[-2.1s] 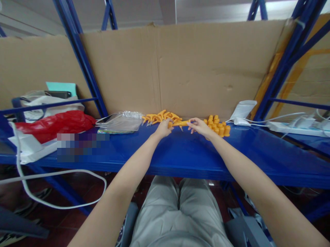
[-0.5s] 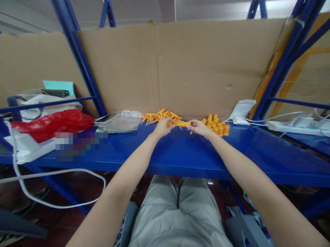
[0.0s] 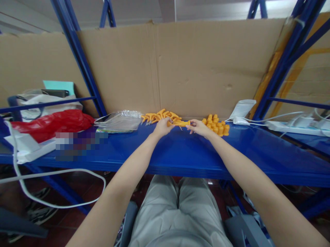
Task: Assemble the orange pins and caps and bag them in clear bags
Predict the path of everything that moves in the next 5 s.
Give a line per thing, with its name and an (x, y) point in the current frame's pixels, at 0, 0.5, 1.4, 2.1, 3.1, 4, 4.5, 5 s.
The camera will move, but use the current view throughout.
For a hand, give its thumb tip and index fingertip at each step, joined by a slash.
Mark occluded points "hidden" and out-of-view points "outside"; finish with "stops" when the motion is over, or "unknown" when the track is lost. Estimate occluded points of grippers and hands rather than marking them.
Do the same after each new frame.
orange T-handled pin: (171, 124) (171, 124) (173, 123) (174, 124) (176, 124) (172, 124) (184, 120) (190, 125)
orange flared cap: (185, 123) (184, 124) (185, 124) (187, 123) (189, 125) (184, 124) (191, 121) (191, 130)
right hand: (185, 126)/(185, 124) (184, 126)/(185, 123) (184, 124)/(189, 128) (190, 117)/(188, 122) (194, 118)/(191, 124) (182, 127)/(185, 127) (187, 124)/(188, 119) (191, 131)/(189, 128)

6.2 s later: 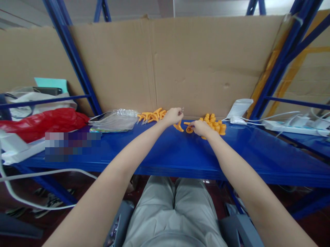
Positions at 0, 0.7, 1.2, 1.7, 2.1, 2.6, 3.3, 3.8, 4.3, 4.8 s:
orange T-handled pin: (178, 126) (174, 131) (174, 130) (171, 121) stops
orange flared cap: hidden (197, 128) (196, 130) (194, 120) (190, 124) (189, 123) (185, 122) stops
left hand: (180, 114)/(181, 116) (175, 124)/(174, 122) (175, 131)/(173, 131) (171, 124)/(172, 124) (170, 126)/(172, 123) (167, 126)/(170, 123) (172, 126)/(173, 121) stops
right hand: (193, 127)/(187, 128) (199, 122)/(197, 120) (192, 125)/(196, 125) (192, 124)/(192, 120) (191, 126)/(186, 123) (191, 125)/(185, 122) (188, 125)/(184, 116) (186, 124)/(185, 120) (185, 118)/(189, 128) (187, 112)/(190, 129)

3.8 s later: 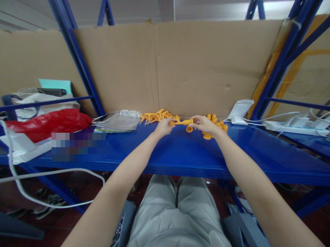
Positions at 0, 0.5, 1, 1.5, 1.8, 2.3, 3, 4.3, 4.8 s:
right hand: (188, 125)/(187, 120) (187, 118)/(192, 128) (189, 113)/(193, 129) (189, 114)/(191, 129) (187, 119)/(188, 121) (188, 117)/(189, 126) (188, 121)/(187, 124) (187, 117)/(187, 126) (185, 120)/(186, 124)

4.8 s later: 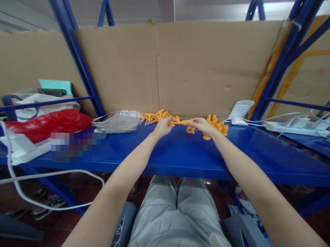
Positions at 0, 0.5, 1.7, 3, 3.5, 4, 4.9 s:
orange T-handled pin: (173, 123) hidden (177, 121) (185, 123) stops
orange flared cap: (185, 123) (185, 123) (181, 131) (185, 129) stops
orange flared cap: hidden hidden hidden hidden hidden (201, 127) (191, 137)
right hand: (185, 120)/(187, 125) (185, 117)/(187, 128) (207, 111)/(204, 114) (201, 126)/(203, 124) (200, 127)/(202, 124) (200, 127)/(202, 123) (187, 136)/(188, 134)

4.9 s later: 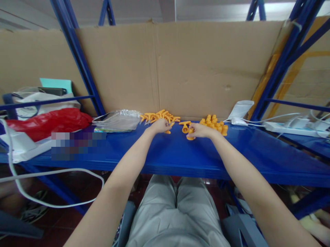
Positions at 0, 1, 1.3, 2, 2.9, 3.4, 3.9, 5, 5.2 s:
orange T-handled pin: (168, 130) (174, 127) (172, 127) (171, 122) (172, 124) (175, 124) (174, 121) stops
orange flared cap: (190, 137) (187, 135) (187, 131) (192, 124) (193, 124) (187, 124) (187, 122) stops
left hand: (170, 128)/(166, 131) (175, 130)/(174, 128) (171, 128)/(172, 127) (171, 124)/(172, 123) (170, 125)/(172, 124) (173, 124)/(174, 124) (173, 124)/(174, 123) (172, 124)/(172, 120) (172, 124)/(172, 120)
right hand: (187, 136)/(188, 134) (186, 140)/(187, 138) (186, 136)/(186, 134) (193, 128)/(191, 123) (194, 127)/(191, 123) (190, 127)/(184, 123) (189, 124)/(185, 117) (188, 118)/(189, 125) (186, 122)/(188, 121)

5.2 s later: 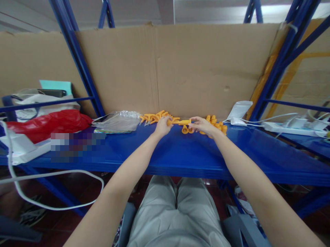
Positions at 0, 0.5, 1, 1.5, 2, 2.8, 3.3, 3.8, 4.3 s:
orange T-handled pin: (172, 123) (173, 123) (173, 123) (173, 123) (173, 123) (170, 122) (180, 124) stops
orange flared cap: (186, 122) (186, 123) (187, 123) (186, 123) (187, 123) (176, 130) (179, 130) stops
left hand: (171, 125)/(172, 121) (172, 125)/(173, 121) (173, 125)/(174, 121) (173, 125)/(173, 121) (174, 125)/(174, 121) (165, 123)/(170, 121) (176, 125)/(182, 125) (170, 127)/(173, 126) (171, 122)/(172, 121)
right hand: (186, 123)/(188, 122) (188, 117)/(188, 126) (188, 116)/(190, 127) (186, 122)/(188, 125) (188, 115)/(189, 130) (204, 116)/(202, 117) (201, 125)/(199, 125) (202, 125)/(199, 124) (200, 125)/(196, 125)

